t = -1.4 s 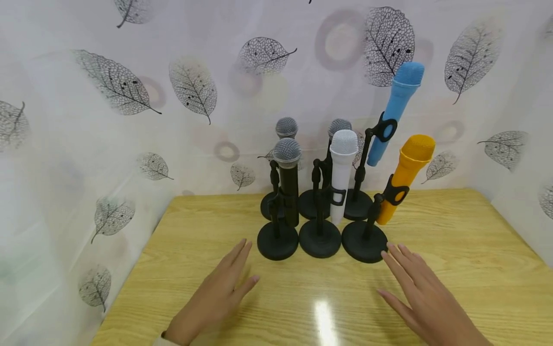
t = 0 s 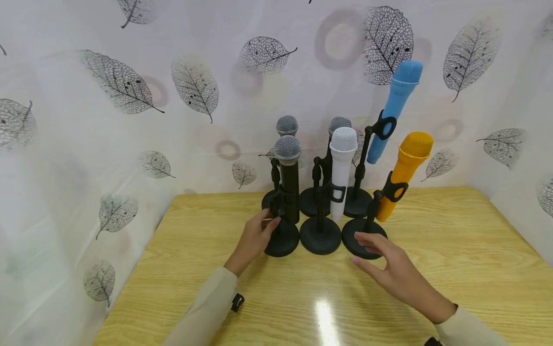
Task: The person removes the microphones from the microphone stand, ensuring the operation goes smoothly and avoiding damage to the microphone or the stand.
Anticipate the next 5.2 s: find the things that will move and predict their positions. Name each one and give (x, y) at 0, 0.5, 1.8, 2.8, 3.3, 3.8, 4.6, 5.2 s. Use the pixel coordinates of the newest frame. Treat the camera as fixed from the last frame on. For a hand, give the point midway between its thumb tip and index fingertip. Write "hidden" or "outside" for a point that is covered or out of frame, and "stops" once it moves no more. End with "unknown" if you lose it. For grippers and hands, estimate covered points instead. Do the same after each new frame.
black microphone with silver mesh head: (289, 179) (290, 179) (296, 201) (313, 215) (320, 219) (328, 223) (336, 226) (336, 226)
black round-base microphone stand: (278, 225) (279, 226) (281, 250) (293, 264) (298, 269) (304, 272) (309, 274) (308, 274)
left hand: (280, 217) (281, 218) (286, 243) (297, 257) (303, 262) (309, 265) (313, 258) (316, 250)
right hand: (353, 247) (353, 248) (349, 244) (341, 235) (336, 232) stops

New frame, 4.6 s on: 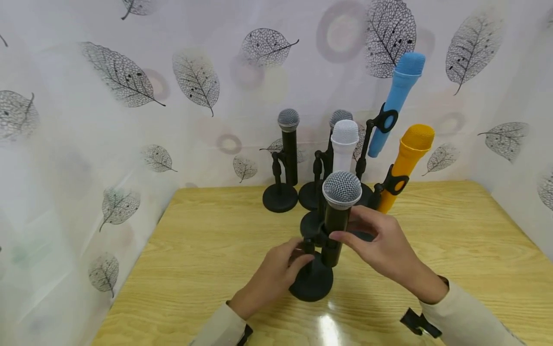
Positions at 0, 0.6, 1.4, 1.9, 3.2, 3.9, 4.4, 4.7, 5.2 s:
black microphone with silver mesh head: (337, 219) (337, 219) (337, 219) (337, 218) (336, 217) (336, 216) (336, 215) (339, 212) (340, 206)
left hand: (314, 250) (317, 242) stops
right hand: (335, 227) (334, 228) (334, 228) (335, 228) (335, 227) (335, 223) (334, 221) (337, 218) (339, 214)

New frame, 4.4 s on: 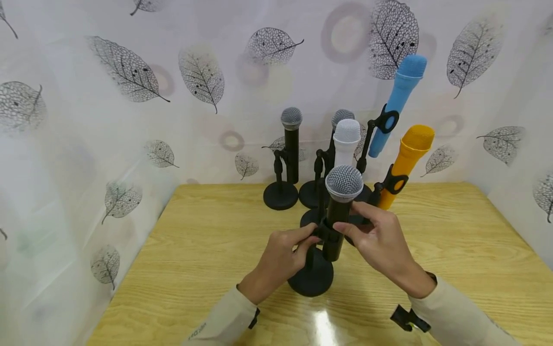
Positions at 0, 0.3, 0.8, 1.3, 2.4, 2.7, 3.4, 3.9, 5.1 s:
black microphone with silver mesh head: (338, 212) (341, 209) (342, 203) (342, 202) (343, 197) (343, 196) (343, 195) (344, 191) (345, 180)
right hand: (336, 217) (339, 215) (340, 211) (339, 216) (339, 212) (340, 210) (339, 214) (340, 210) (339, 202)

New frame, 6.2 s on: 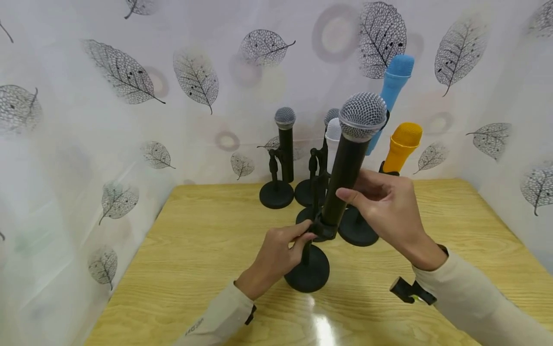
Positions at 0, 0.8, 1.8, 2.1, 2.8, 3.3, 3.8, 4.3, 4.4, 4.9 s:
black microphone with silver mesh head: (347, 161) (352, 146) (420, 136) (428, 145) (438, 160) (434, 176) (426, 192) (417, 206) (416, 206) (413, 218)
black round-base microphone stand: (306, 257) (305, 256) (306, 255) (304, 255) (279, 249) (260, 241) (245, 231) (237, 221) (236, 220) (229, 210)
left hand: (315, 231) (314, 230) (314, 242) (311, 242) (281, 235) (261, 227) (245, 217) (236, 208) (235, 207) (227, 196)
right hand: (339, 184) (346, 172) (403, 164) (414, 168) (432, 178) (438, 186) (431, 201) (424, 211) (424, 212) (418, 222)

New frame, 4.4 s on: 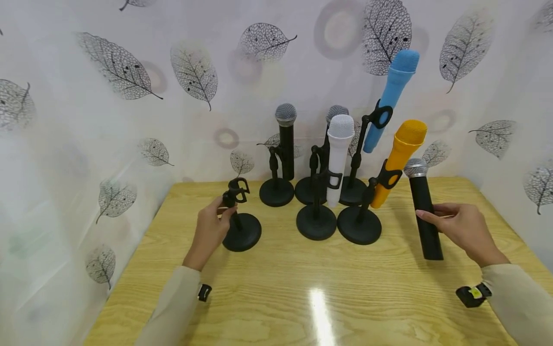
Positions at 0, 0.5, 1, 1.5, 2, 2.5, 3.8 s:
black microphone with silver mesh head: (423, 208) (420, 219) (414, 228) (410, 228) (409, 229) (394, 229) (394, 229)
black round-base microphone stand: (236, 219) (230, 208) (224, 202) (222, 198) stops
left hand: (235, 205) (227, 194) (221, 187) (220, 182) (218, 183) (220, 206) (271, 171)
right hand: (426, 211) (420, 220) (411, 227) (408, 229) (409, 228) (410, 225) (373, 244)

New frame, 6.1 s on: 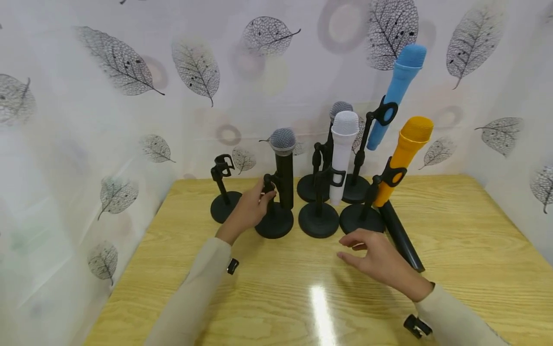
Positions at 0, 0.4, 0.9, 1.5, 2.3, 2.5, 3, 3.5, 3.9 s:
black microphone with silver mesh head: (284, 168) (288, 180) (298, 192) (317, 201) (334, 208) stops
black round-base microphone stand: (271, 207) (274, 219) (281, 230) (296, 240) (308, 249) stops
left hand: (274, 192) (277, 205) (285, 217) (301, 227) (314, 236) (317, 235) (318, 225) stops
right hand: (339, 251) (337, 245) (338, 232) (340, 218) (336, 212) (335, 212) stops

